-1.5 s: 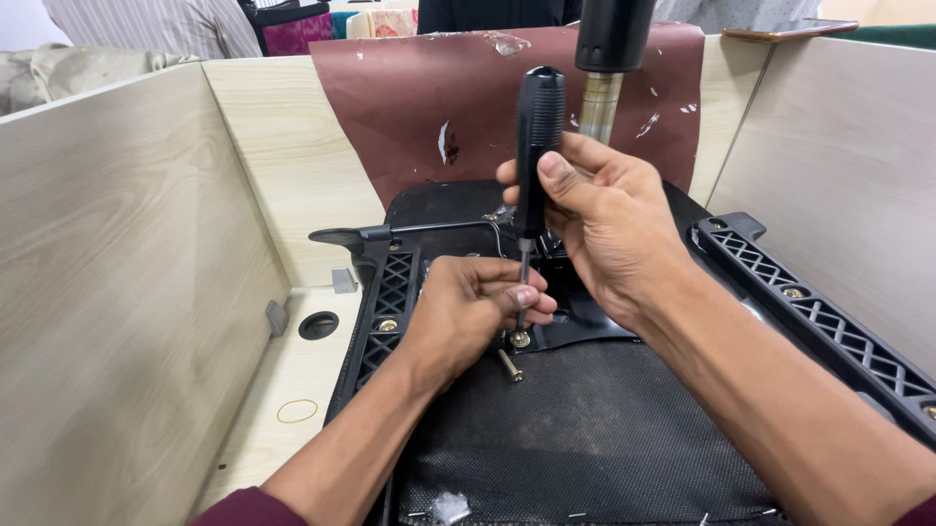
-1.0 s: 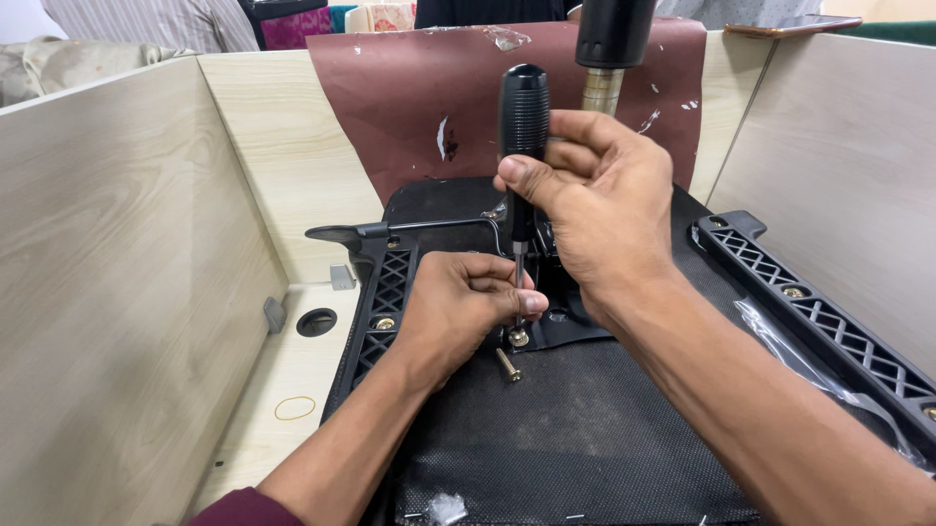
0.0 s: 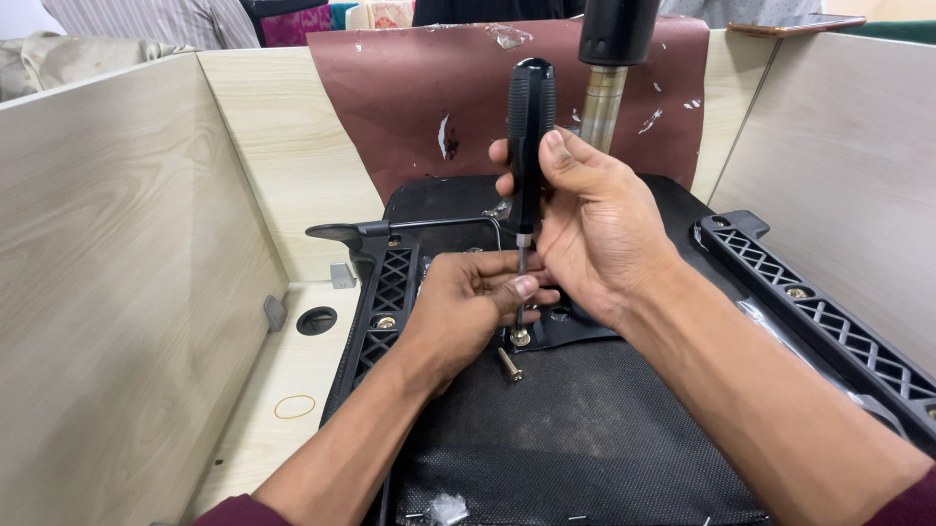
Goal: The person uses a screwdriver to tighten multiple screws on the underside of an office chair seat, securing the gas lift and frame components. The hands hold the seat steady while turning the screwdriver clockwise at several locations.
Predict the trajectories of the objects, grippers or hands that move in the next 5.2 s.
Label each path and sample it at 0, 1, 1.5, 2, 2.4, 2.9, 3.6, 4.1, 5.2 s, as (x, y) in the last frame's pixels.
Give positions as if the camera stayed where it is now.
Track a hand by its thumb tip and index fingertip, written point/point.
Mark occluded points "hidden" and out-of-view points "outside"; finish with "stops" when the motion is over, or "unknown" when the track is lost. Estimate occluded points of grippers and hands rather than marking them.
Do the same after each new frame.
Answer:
black-handled screwdriver: (526, 193) (514, 195) (528, 194) (520, 189) (542, 192) (531, 188) (541, 190) (511, 194) (560, 157)
left hand: (535, 278)/(548, 265) (535, 283)/(541, 279) (532, 277)/(545, 274) (529, 281)/(533, 281) (545, 296)/(540, 298) (545, 303)/(531, 288) (544, 305)/(531, 289) (535, 297)/(533, 293) (526, 294)/(532, 282)
right hand: (552, 127)/(517, 133) (539, 139)/(493, 142) (549, 127)/(508, 128) (503, 138)/(523, 113) (599, 95)/(505, 127) (596, 70)/(502, 120) (599, 80)/(525, 105) (510, 105)/(488, 130) (523, 99)/(562, 100)

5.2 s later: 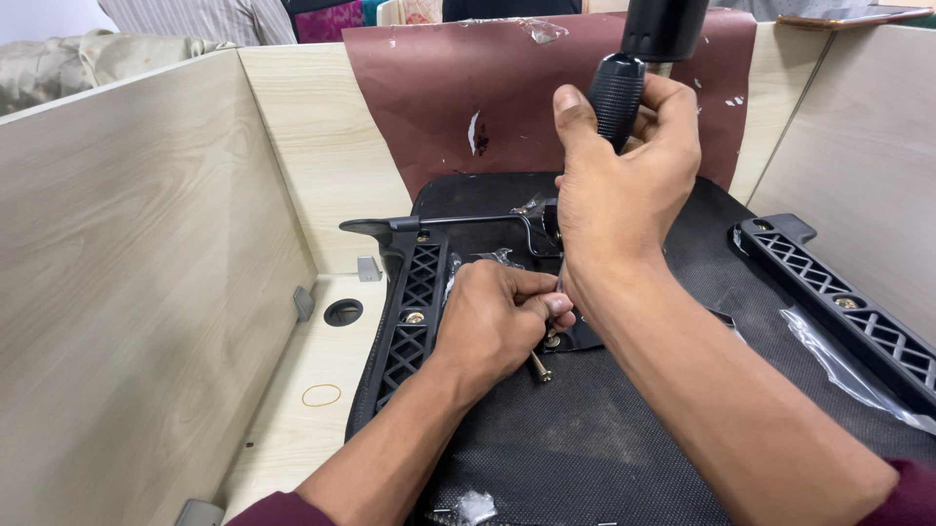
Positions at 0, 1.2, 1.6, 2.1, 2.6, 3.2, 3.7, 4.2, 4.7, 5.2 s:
black-handled screwdriver: (601, 158) (568, 181) (649, 243) (667, 295) (669, 301) stops
flat metal washer: hidden hidden hidden hidden hidden hidden (575, 352) (577, 351) (574, 356) (555, 366)
left hand: (558, 298)/(564, 285) (549, 328)/(565, 296) (554, 333)/(548, 334) (578, 318)/(529, 340) (556, 336)/(545, 337) (579, 323)/(535, 338) (550, 333)/(533, 335) (564, 365)/(544, 334) (579, 374)/(565, 358) (566, 375)/(560, 369)
right hand: (566, 96)/(606, 98) (609, 61)/(535, 78) (698, 126)/(630, 143) (723, 209)/(672, 210) (730, 221)/(677, 218) (733, 223)/(681, 222) (733, 222)/(682, 224) stops

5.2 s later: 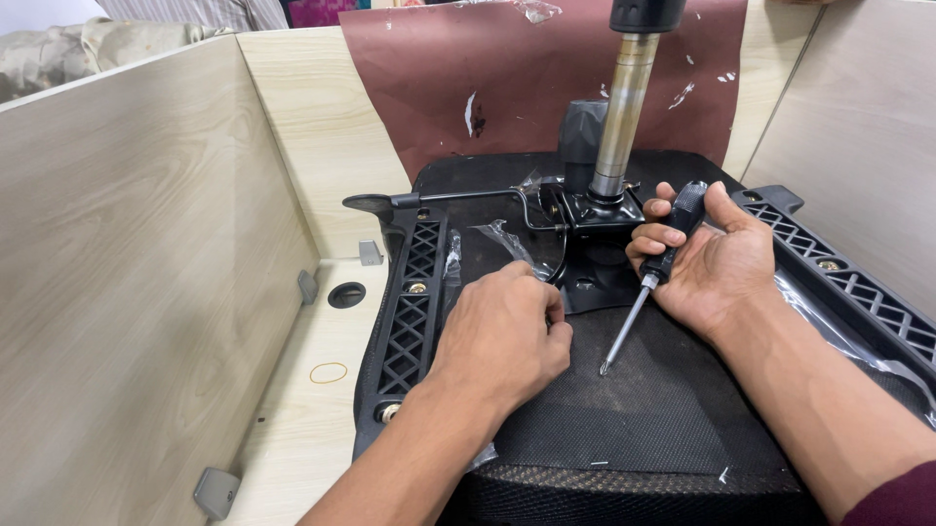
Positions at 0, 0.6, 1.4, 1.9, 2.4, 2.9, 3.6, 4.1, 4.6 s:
black-handled screwdriver: (658, 264) (654, 262) (660, 256) (751, 200) (769, 175) (791, 169) (804, 177) (781, 170) (783, 171)
flat metal washer: (545, 322) (523, 332) stops
left hand: (557, 331)/(551, 327) (473, 301)/(523, 296) (633, 314)/(627, 293) (696, 320)/(695, 289) (718, 285)/(702, 266) (718, 279)/(700, 261) (729, 283)/(713, 274) (722, 262)/(716, 251) (736, 269)/(721, 261)
right hand: (719, 184)/(667, 191) (710, 180)/(663, 191) (724, 169)/(689, 178) (842, 81)/(767, 84) (819, 84)/(780, 53) (844, 49)/(785, 61) (820, 65)/(817, 112) (770, 87)/(776, 112) (803, 124)/(801, 114)

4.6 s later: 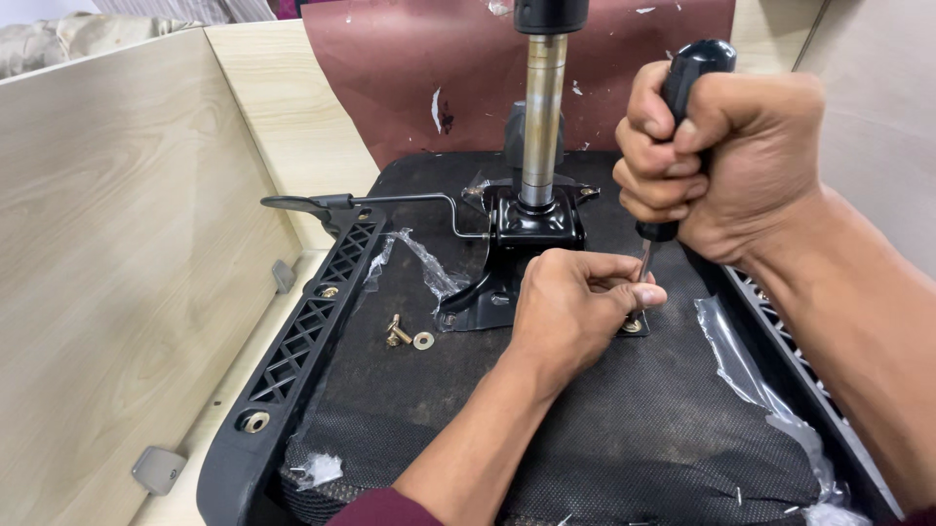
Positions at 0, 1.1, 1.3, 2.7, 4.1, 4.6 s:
black-handled screwdriver: (668, 190) (659, 184) (672, 187) (678, 192) (658, 183) (652, 179)
left hand: (658, 290)/(649, 280) (636, 284)/(639, 275) (642, 287)/(634, 271) (655, 286)/(641, 271) (651, 274)/(650, 266) (661, 276)/(638, 267)
right hand: (688, 138)/(684, 128) (639, 104)/(687, 62) (678, 122)/(669, 105) (758, 85)/(665, 82) (681, 115)/(662, 100) (682, 86)/(709, 66)

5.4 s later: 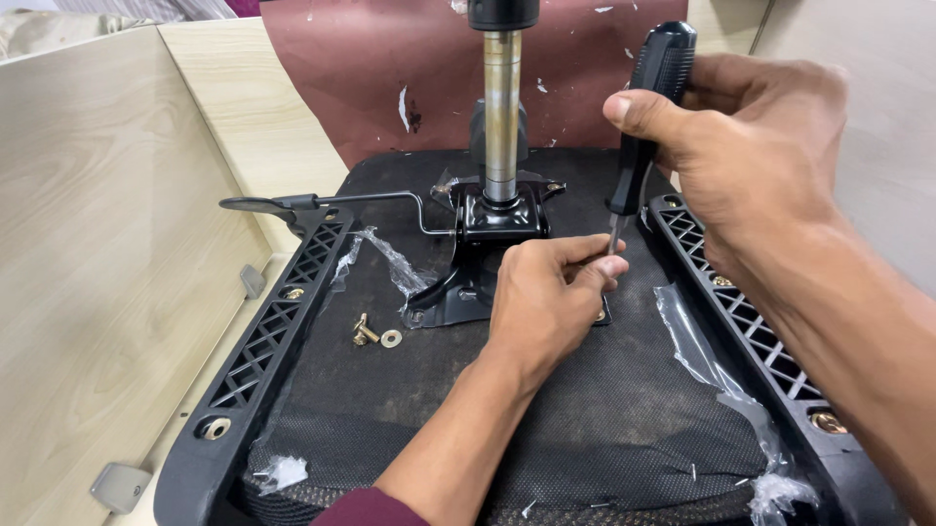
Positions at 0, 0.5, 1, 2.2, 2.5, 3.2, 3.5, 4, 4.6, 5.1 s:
black-handled screwdriver: (633, 168) (603, 169) (630, 168) (628, 171) (629, 169) (632, 171) (631, 185) (638, 171) (635, 166) (606, 161)
left hand: (617, 257)/(617, 242) (610, 255)/(619, 266) (620, 265)/(621, 265) (615, 269)/(618, 266) (609, 262)/(613, 257) (615, 267)/(611, 258) (632, 280)/(631, 263) (623, 270)/(625, 266) (625, 267)/(625, 271) (605, 258)/(613, 260)
right hand: (617, 107)/(638, 82) (591, 110)/(590, 90) (677, 79)/(609, 70) (602, 73)/(630, 60) (622, 84)/(633, 83) (651, 20)/(640, 59) (607, 100)/(656, 131) (638, 90)/(658, 82) (635, 106)/(648, 101) (609, 101)/(625, 80)

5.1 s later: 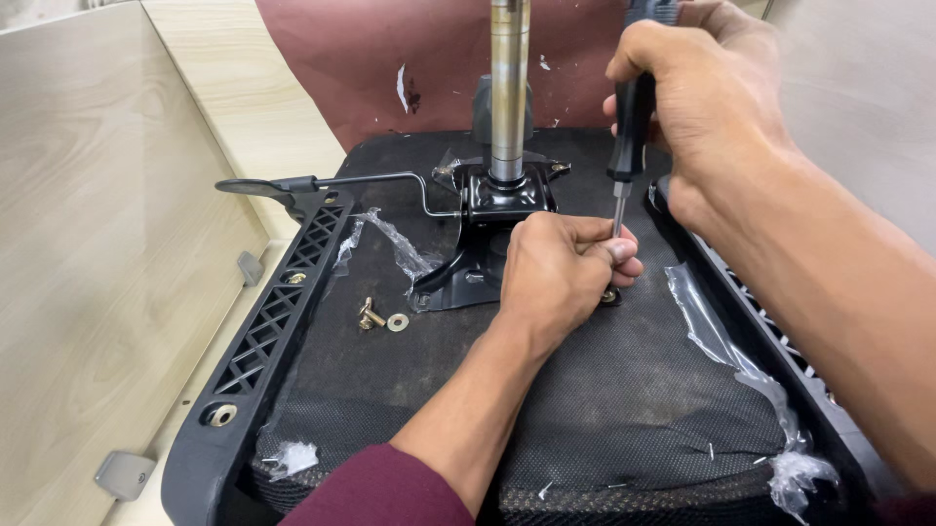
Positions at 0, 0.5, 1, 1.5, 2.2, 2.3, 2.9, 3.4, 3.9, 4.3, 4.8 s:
black-handled screwdriver: (630, 139) (635, 149) (636, 159) (633, 158) (663, 144) (659, 146) (635, 148) (651, 150) (649, 152) (636, 138) (628, 135)
left hand: (623, 241)/(631, 243) (646, 255)/(630, 243) (655, 243)/(658, 243) (647, 258)/(645, 261) (642, 256)/(652, 256) (640, 252)/(652, 257) (635, 256)/(635, 255) (642, 256)/(637, 257) (645, 255)/(640, 260) (629, 245)/(633, 259) (643, 258)/(622, 251)
right hand: (635, 74)/(654, 51) (632, 75)/(608, 72) (667, 55)/(639, 91) (570, 71)/(625, 113) (707, 96)/(683, 75) (678, 94)/(671, 68) (665, 80)/(639, 63) (716, 115)/(660, 81) (669, 104)/(640, 63) (643, 60)/(646, 41) (638, 37)/(647, 32)

